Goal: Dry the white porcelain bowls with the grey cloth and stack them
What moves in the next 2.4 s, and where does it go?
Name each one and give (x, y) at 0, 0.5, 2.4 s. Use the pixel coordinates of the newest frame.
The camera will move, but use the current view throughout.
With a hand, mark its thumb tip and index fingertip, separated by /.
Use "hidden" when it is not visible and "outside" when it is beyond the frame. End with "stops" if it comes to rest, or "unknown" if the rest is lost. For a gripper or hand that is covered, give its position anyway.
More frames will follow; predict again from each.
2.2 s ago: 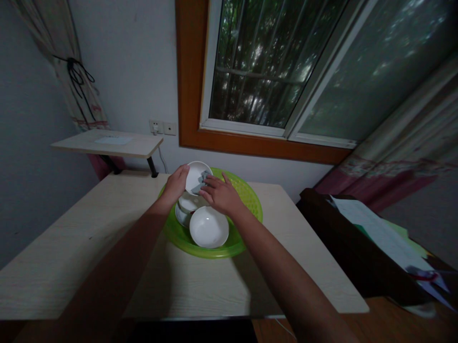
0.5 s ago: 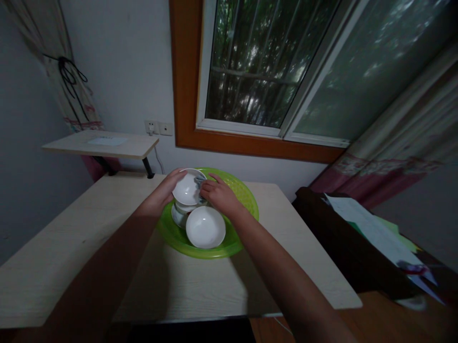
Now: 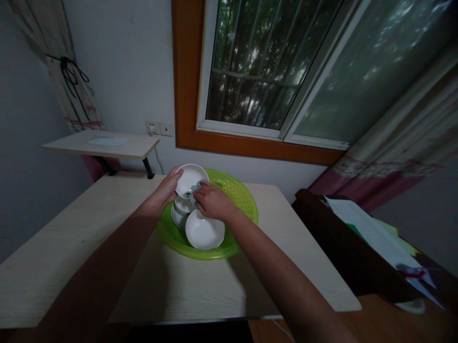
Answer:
grey cloth: (194, 191) (197, 186) (197, 178)
right hand: (196, 204)/(195, 200) (190, 201)/(196, 194) (187, 208)/(186, 191)

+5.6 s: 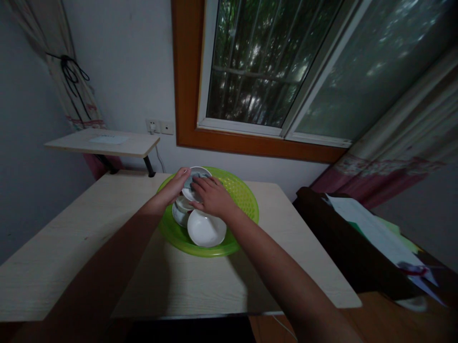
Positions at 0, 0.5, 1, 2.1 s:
grey cloth: (198, 179) (193, 190) (189, 186) (188, 188)
right hand: (190, 204)/(192, 184) (192, 204)/(199, 197) (197, 198)/(194, 194) (188, 208)/(187, 189)

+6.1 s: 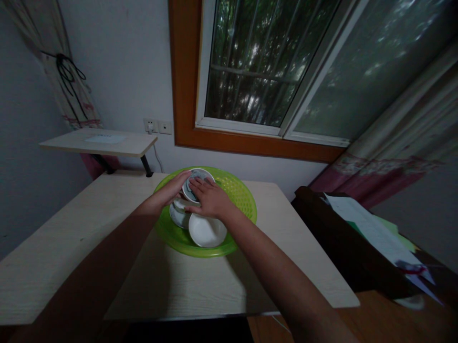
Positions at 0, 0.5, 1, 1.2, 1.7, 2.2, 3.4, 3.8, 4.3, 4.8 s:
grey cloth: (193, 182) (198, 179) (192, 193) (189, 191) (189, 188) (191, 192) (196, 185) (193, 187) (190, 188) (195, 184)
right hand: (186, 210)/(188, 184) (189, 200)/(197, 180) (191, 203)/(197, 198) (190, 206)/(189, 196) (189, 197)/(193, 198) (192, 197)/(192, 192) (198, 196)/(198, 194) (199, 199)/(194, 196) (196, 199)/(188, 194) (198, 196)/(197, 194)

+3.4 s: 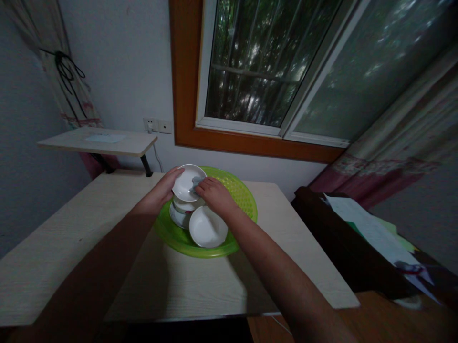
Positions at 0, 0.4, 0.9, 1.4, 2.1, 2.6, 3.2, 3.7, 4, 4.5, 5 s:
grey cloth: (197, 185) (193, 187) (191, 187) (195, 183) (189, 187) (195, 184) (197, 181) (186, 187) (197, 180) (189, 186) (196, 181)
right hand: (198, 195)/(199, 194) (200, 198)/(194, 196) (197, 199)/(189, 194) (199, 196)/(198, 194) (194, 199)/(187, 194) (197, 197)/(195, 190) (197, 189)/(200, 188) (188, 198)/(186, 194) (195, 188)/(200, 190) (190, 196)/(190, 195) (196, 188)/(199, 190)

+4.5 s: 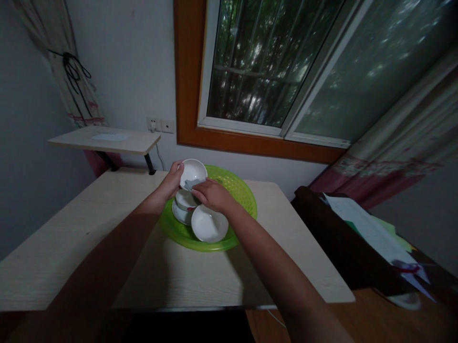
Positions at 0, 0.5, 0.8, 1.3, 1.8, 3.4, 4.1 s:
grey cloth: (191, 184) (198, 179) (195, 184) (200, 179) (192, 183) (197, 182) (189, 188)
right hand: (193, 193)/(192, 192) (198, 186)/(201, 188) (193, 193)/(194, 192) (197, 186)/(200, 186) (193, 193)/(191, 190) (192, 190)/(197, 190) (187, 202)/(183, 186)

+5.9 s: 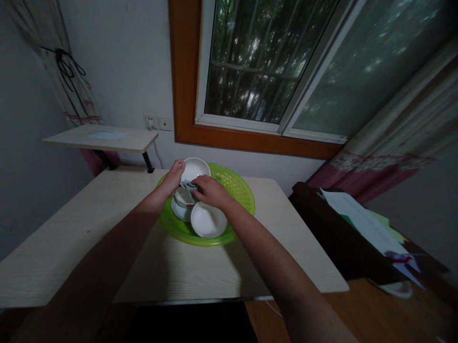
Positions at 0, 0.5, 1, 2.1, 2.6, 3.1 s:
grey cloth: (190, 185) (196, 176) (194, 176) (190, 185) (197, 174) (191, 187)
right hand: (194, 191)/(192, 186) (199, 183)/(199, 181) (187, 199)/(185, 187) (190, 197)/(184, 187) (186, 195)/(191, 175) (188, 196)/(196, 191)

